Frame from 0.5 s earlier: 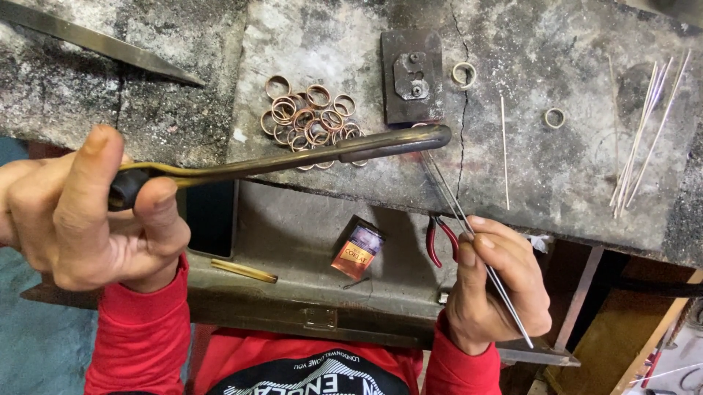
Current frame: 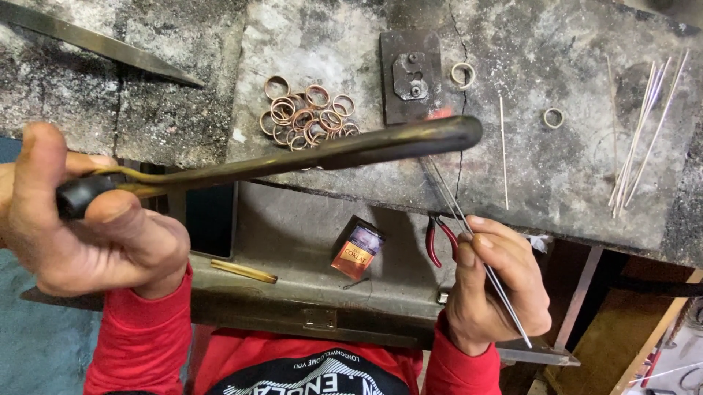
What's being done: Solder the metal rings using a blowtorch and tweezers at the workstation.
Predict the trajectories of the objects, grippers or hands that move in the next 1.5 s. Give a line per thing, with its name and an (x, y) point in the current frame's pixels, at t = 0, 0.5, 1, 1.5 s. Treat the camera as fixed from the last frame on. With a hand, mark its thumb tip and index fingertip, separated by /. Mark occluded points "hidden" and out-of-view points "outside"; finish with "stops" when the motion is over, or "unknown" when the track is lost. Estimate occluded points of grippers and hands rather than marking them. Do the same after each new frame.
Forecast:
brass blowtorch with dark nozzle: (269, 166) (266, 161) (256, 167) (234, 161)
left hand: (105, 200)/(42, 132) (95, 201)/(29, 130) (90, 202)/(27, 130) (54, 208)/(8, 140)

